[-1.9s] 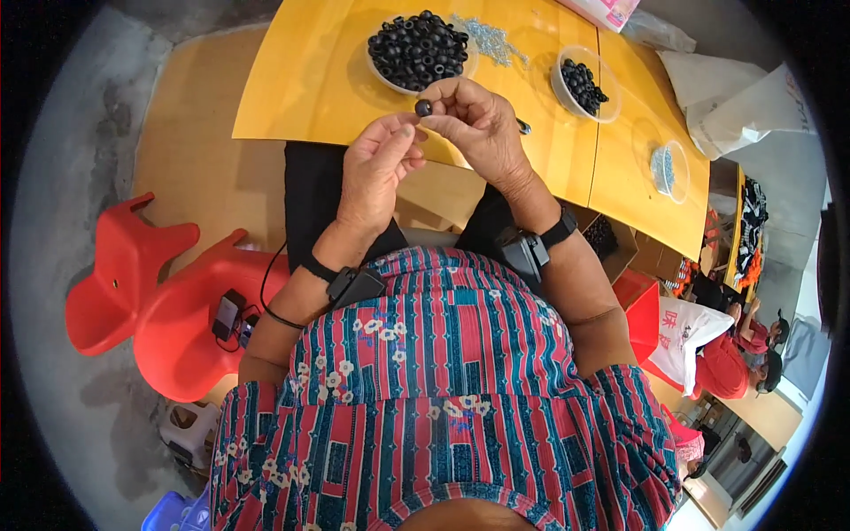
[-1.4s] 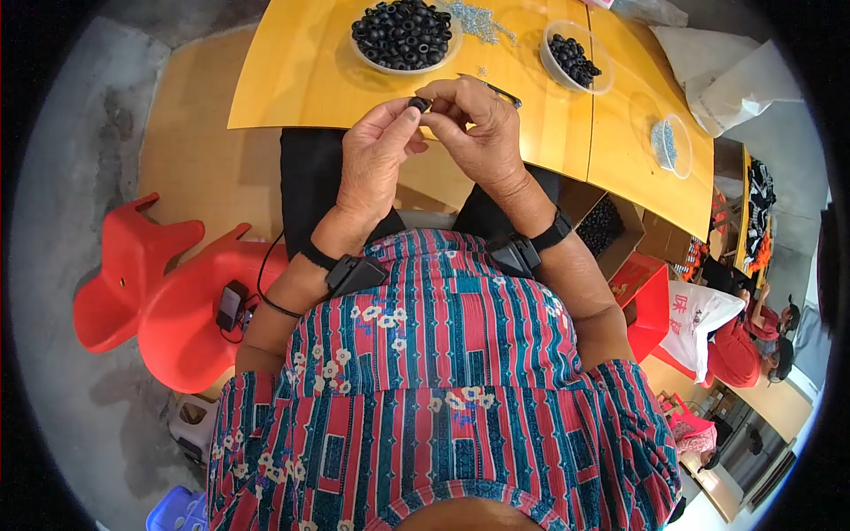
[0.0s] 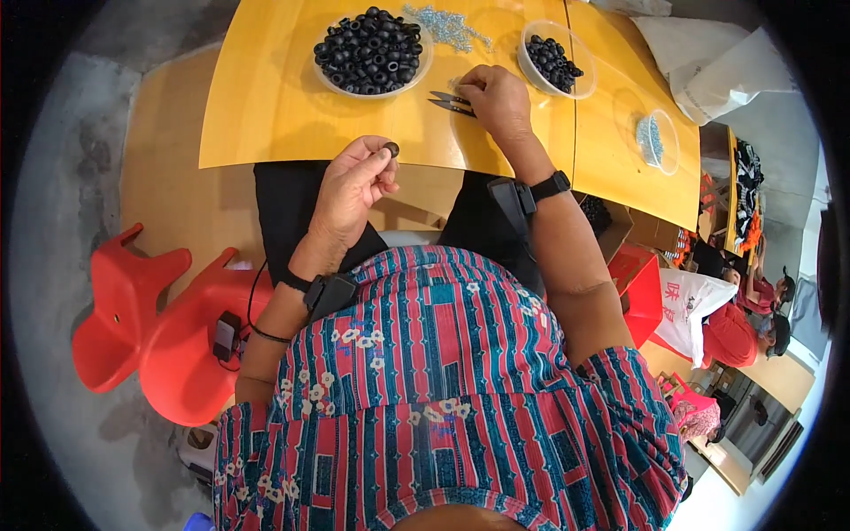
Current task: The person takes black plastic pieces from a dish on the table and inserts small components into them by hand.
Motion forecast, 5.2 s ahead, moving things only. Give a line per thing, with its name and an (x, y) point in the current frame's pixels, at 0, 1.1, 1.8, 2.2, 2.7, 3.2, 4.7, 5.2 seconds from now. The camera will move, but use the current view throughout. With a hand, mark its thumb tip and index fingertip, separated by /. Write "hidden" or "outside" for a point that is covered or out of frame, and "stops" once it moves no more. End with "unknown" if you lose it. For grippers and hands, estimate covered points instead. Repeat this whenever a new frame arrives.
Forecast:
left hand: (381, 151)/(391, 150) (401, 126)/(415, 132) (437, 108)/(440, 103) (432, 103)/(436, 104) (427, 101)/(432, 99) (427, 100)/(431, 100) (430, 106)/(430, 110) (429, 104)/(430, 109)
right hand: (463, 88)/(468, 84) (451, 91)/(452, 88) (449, 98)/(448, 76) (447, 102)/(443, 77) (443, 102)/(441, 95) (444, 104)/(443, 99) (441, 111)/(435, 98) (438, 110)/(434, 100)

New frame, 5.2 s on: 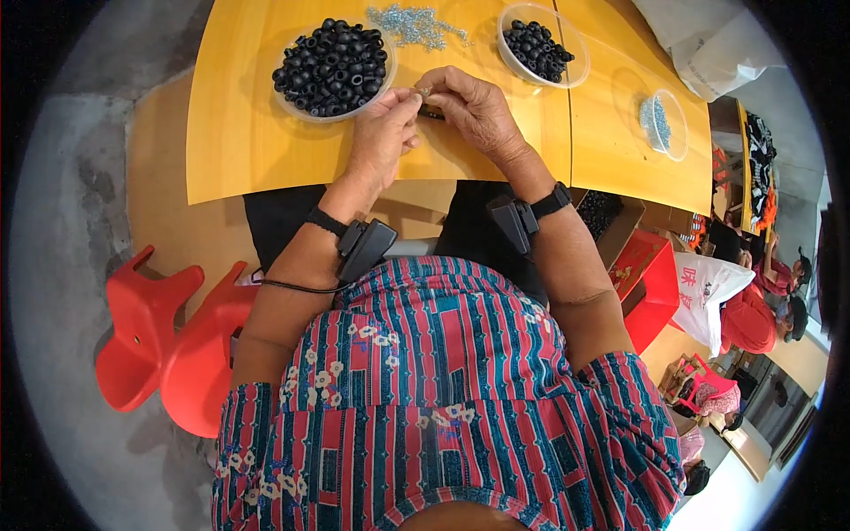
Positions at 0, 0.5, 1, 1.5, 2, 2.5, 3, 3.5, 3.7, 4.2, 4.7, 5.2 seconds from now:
small metal spring: (422, 92) (423, 95) (428, 91) (424, 99) (426, 94) (424, 89) (427, 125) (442, 111) (446, 107) (449, 108) (442, 109) (436, 124)
left hand: (419, 95)/(421, 99) (418, 97)/(420, 100) (423, 97)/(424, 97) (427, 102)/(428, 100) (425, 96)/(426, 96) (420, 96)/(423, 97) (419, 133)/(428, 131) (378, 131)/(409, 114) (393, 140)/(415, 112) (384, 133)/(399, 115) (386, 138)/(411, 116) (396, 143)/(412, 118)
right hand: (429, 100)/(424, 91) (427, 102)/(420, 92) (435, 96)/(424, 79) (433, 101)/(426, 92) (434, 97)/(435, 87) (446, 89)/(443, 77) (437, 127)/(429, 123) (452, 113)/(443, 109) (455, 110)/(446, 107) (460, 109)/(451, 104) (453, 112)/(441, 105) (448, 119)/(432, 115)

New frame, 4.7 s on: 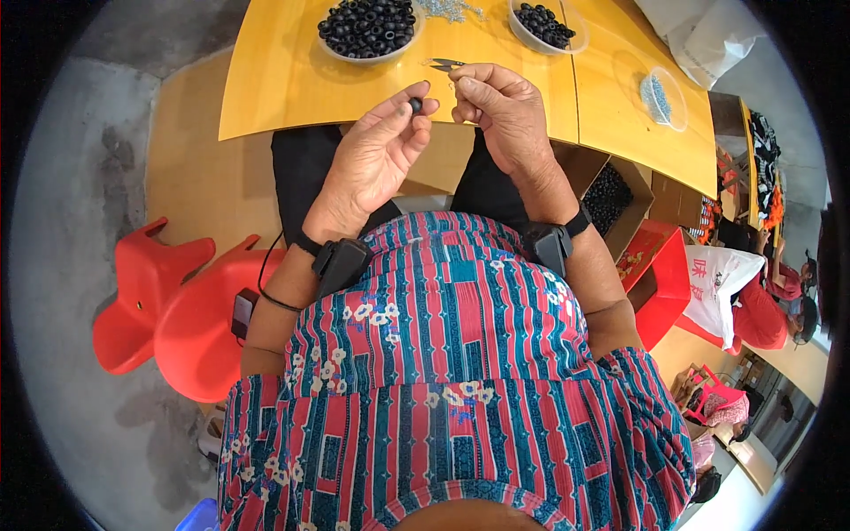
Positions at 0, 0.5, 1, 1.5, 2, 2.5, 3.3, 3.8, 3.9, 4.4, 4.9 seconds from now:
black plastic cord-lock shell: (416, 105) (421, 107) (428, 102) (433, 104) (440, 109) (433, 112) (386, 130) (379, 134) stops
small metal spring: (453, 80) (447, 93) (441, 97) (442, 102) (440, 106) (437, 110) (389, 129) (382, 133) stops
left hand: (400, 106)/(423, 89) (409, 110)/(425, 92) (415, 107)/(422, 81) (429, 113)/(419, 76) (435, 120)/(422, 73) (421, 118)/(423, 84) (376, 136)/(379, 106) (369, 139)/(372, 112) stops
right hand: (463, 82)/(452, 77) (459, 87)/(444, 85) (451, 93)/(443, 86) (449, 102)/(442, 94) (449, 117)/(446, 98) (438, 123)/(429, 103) (403, 98)/(396, 81) (370, 86)/(379, 60) (366, 87)/(379, 63) (364, 81)/(375, 63) (357, 80)/(372, 64)

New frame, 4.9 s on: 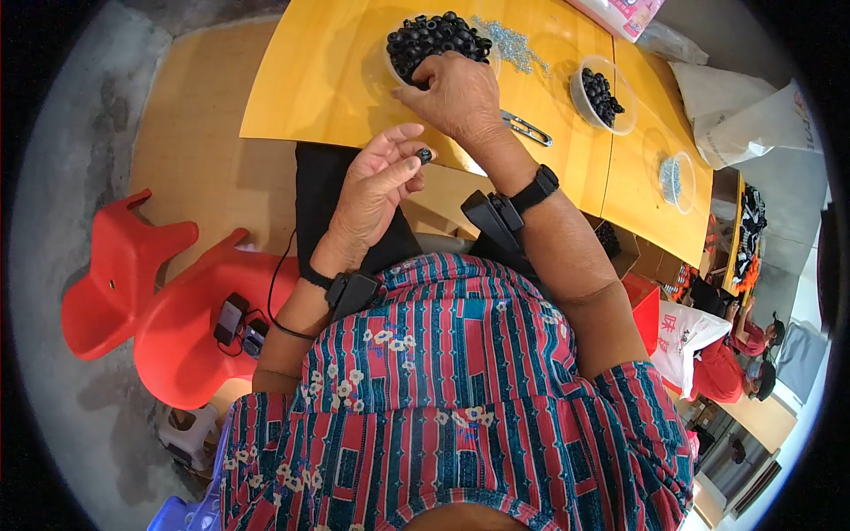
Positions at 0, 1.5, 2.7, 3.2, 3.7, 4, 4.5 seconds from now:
black plastic cord-lock shell: (424, 155) (418, 141) (461, 138) (462, 140) (462, 139) (464, 141) hidden
left hand: (415, 159)/(418, 131) (405, 146)/(417, 120) (445, 143)/(455, 124) stops
right hand: (408, 93)/(425, 81) (458, 97)/(447, 85) (492, 137)/(485, 121) (490, 139)/(484, 122) (488, 140)/(482, 121) (493, 138)/(485, 123) (489, 142)/(483, 129)

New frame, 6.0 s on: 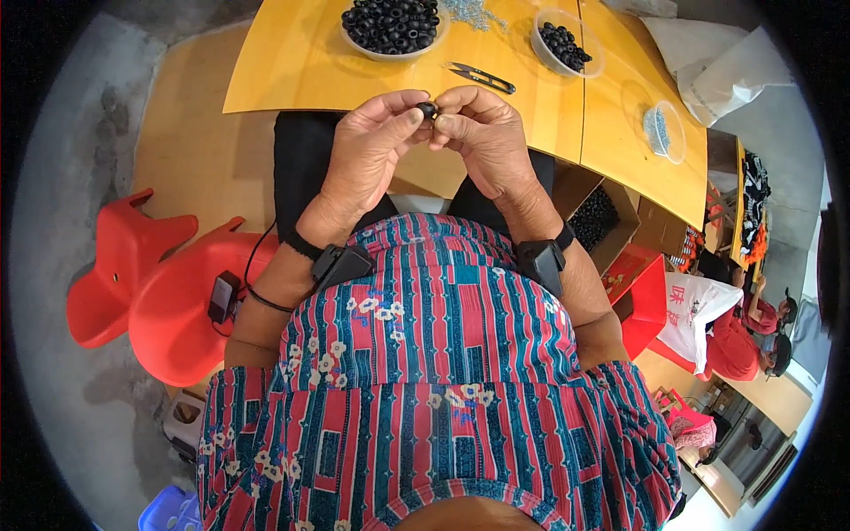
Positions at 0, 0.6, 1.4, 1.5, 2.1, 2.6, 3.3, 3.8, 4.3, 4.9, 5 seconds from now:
black plastic cord-lock shell: (426, 110) (431, 117) (430, 127) (430, 126) (470, 94) (484, 85) (562, 56) hidden hidden hidden hidden
left hand: (413, 113)/(422, 100) (418, 114)/(419, 87) (456, 140)/(449, 113) (454, 138)/(448, 114) (424, 107)/(439, 88) (429, 118)/(437, 100) (418, 128)/(421, 107) (395, 127)/(397, 109) (395, 126)/(398, 109) (397, 123)/(400, 106) (393, 119)/(400, 103)
right hand: (442, 118)/(437, 105) (435, 126)/(422, 104) (438, 136)/(425, 124) (438, 135)/(424, 122) (483, 97)/(453, 93) (505, 86)/(479, 79) (564, 56)/(564, 49) (435, 49)/(443, 36) (433, 52)/(447, 40) (433, 52)/(446, 45) (428, 53)/(432, 51)

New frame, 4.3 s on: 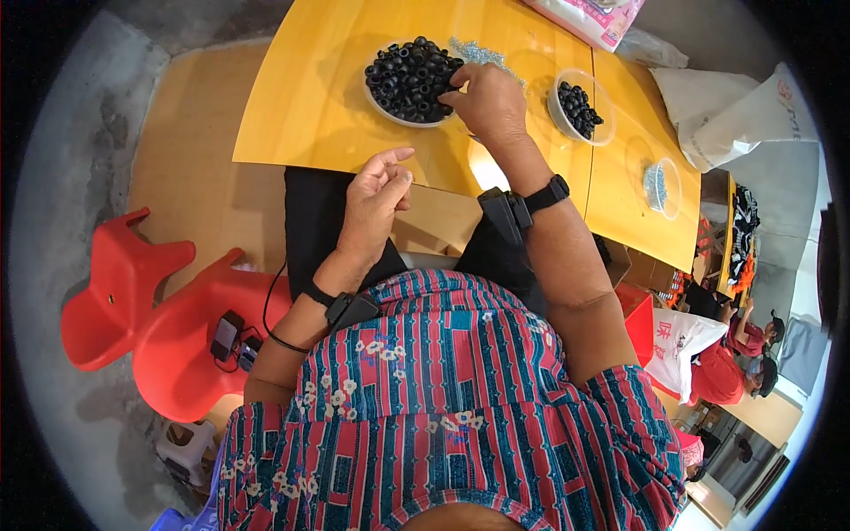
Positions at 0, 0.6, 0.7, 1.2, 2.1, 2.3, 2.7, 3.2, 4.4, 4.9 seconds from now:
black plastic cord-lock shell: hidden hidden (441, 95) (426, 144) (407, 169) (409, 170) (409, 163) (416, 164) (435, 156) (434, 157)
small metal spring: hidden hidden hidden hidden hidden hidden hidden (456, 130) (449, 158) (445, 157)
left hand: (409, 173)/(411, 154) (411, 171)/(414, 152) (408, 167)/(414, 150) (402, 150)/(418, 151) (396, 165)/(404, 168) (399, 169)/(406, 169) (400, 161)/(410, 157) (405, 163)/(417, 154) (424, 162)/(443, 150) (425, 161)/(437, 147)
right hand: (447, 98)/(461, 86) (447, 98)/(459, 90) (443, 102)/(447, 99) (441, 143)/(421, 141) (469, 141)/(467, 130) (457, 134)/(457, 125) (452, 121)/(456, 118) (460, 138)/(458, 128) (459, 158)/(456, 148) (454, 158)/(452, 148)

